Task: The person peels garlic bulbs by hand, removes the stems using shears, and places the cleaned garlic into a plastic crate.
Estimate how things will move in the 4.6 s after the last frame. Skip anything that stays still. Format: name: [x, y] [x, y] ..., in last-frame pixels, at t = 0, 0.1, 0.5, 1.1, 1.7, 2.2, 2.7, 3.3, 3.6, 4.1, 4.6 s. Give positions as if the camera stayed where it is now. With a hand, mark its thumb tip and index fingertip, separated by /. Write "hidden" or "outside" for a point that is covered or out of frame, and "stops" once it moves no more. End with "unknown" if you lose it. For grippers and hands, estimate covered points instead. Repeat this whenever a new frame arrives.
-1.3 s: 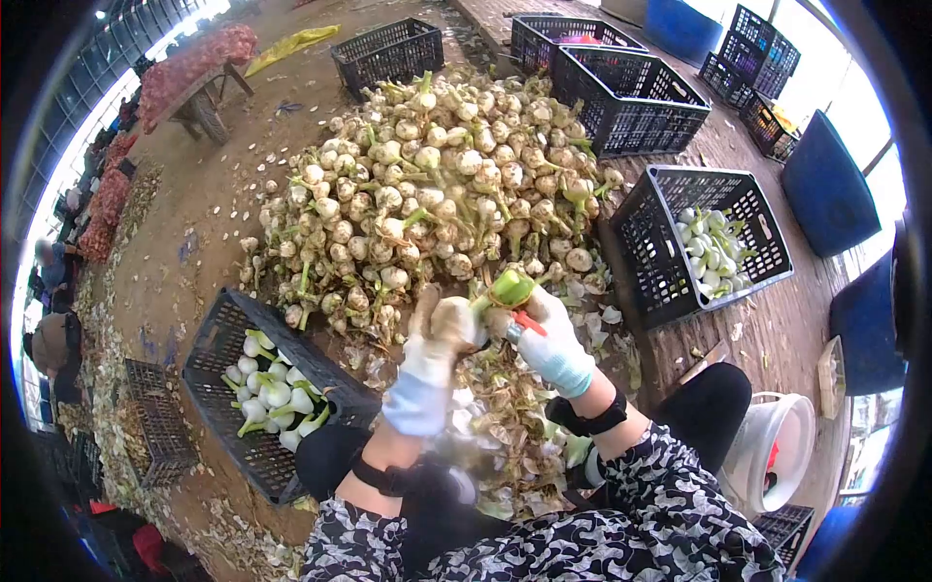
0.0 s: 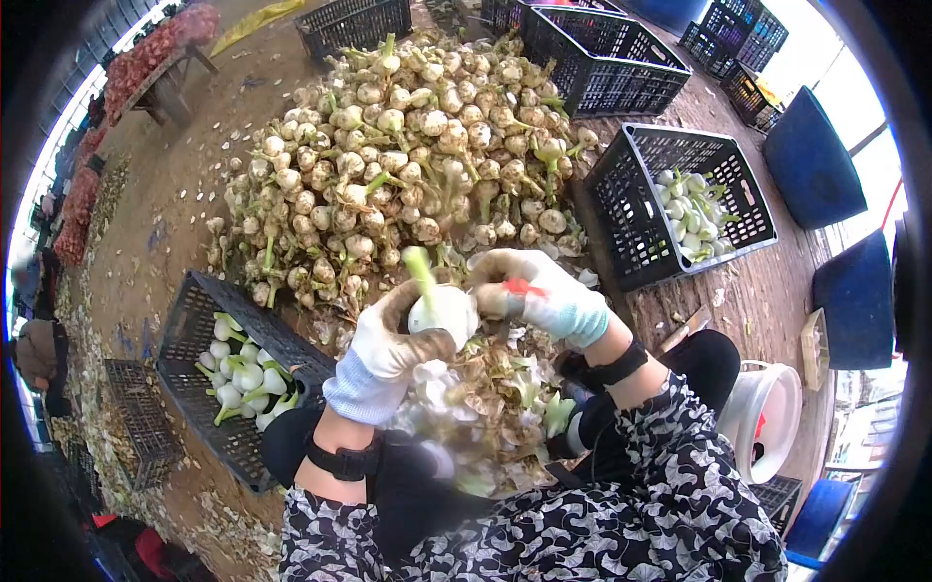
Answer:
large garlic bulb with green stem: [443, 314] [441, 309] [448, 327] [386, 320] [287, 348] [210, 368] stops
garlic bulb with long stem: hidden hidden hidden hidden hidden [444, 275] [433, 290] [430, 305] [441, 305] stops
small red-handled cutting tool: [520, 290] [526, 286] [502, 289] [476, 307] [506, 273] [477, 274] [525, 289] [503, 310] [509, 308] [510, 302] [496, 294]
left hand: [460, 340]/[442, 279] [455, 337]/[441, 281] [449, 343]/[451, 291] [373, 290]/[381, 281] [250, 298]/[218, 296] [366, 288]/[366, 278] [443, 309]/[408, 261] [452, 328]/[417, 284] [450, 316]/[430, 279] stops
right hand: [472, 297]/[474, 285] [486, 290]/[480, 287] [488, 286]/[483, 283] [449, 307]/[450, 290] [495, 277]/[502, 273] [451, 276]/[454, 261] [493, 271]/[481, 257] [456, 302]/[449, 287] [474, 300]/[466, 283] [465, 294]/[455, 285] [460, 295]/[453, 283]

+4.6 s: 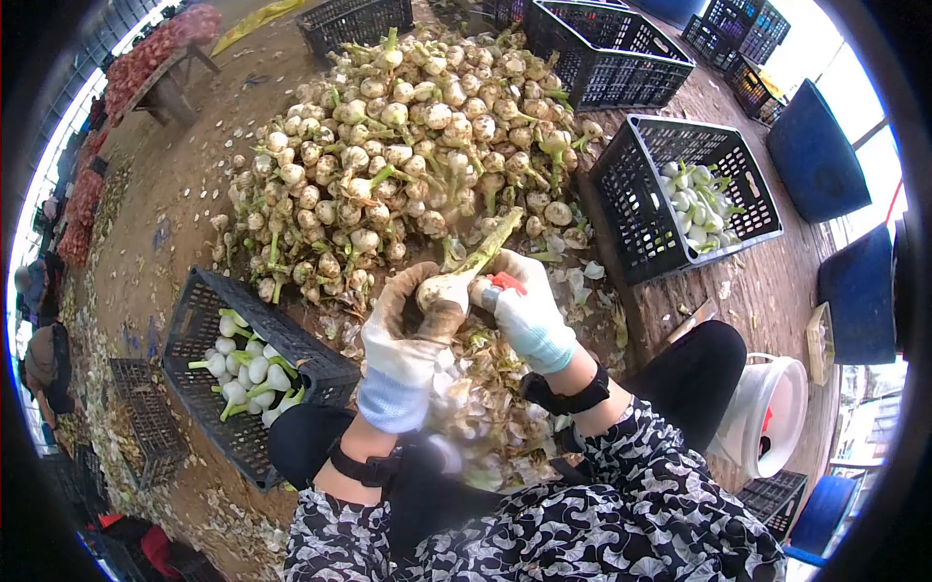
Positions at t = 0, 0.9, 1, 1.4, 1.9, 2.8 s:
garlic bulb with long stem: [446, 291] [451, 290] [441, 290] [437, 296] [440, 301] [422, 307]
small red-handled cutting tool: [504, 284] [538, 275] [524, 296] [507, 316] [538, 272] [482, 307]
left hand: [457, 303]/[431, 273] [446, 295]/[444, 269] [453, 294]/[433, 258] [436, 310]/[431, 268] [439, 317]/[436, 267] [387, 279]/[414, 258]
right hand: [467, 285]/[460, 274] [499, 277]/[489, 262] [488, 289]/[480, 277] [494, 323]/[497, 322] [493, 274]/[478, 281] [453, 294]/[460, 278]

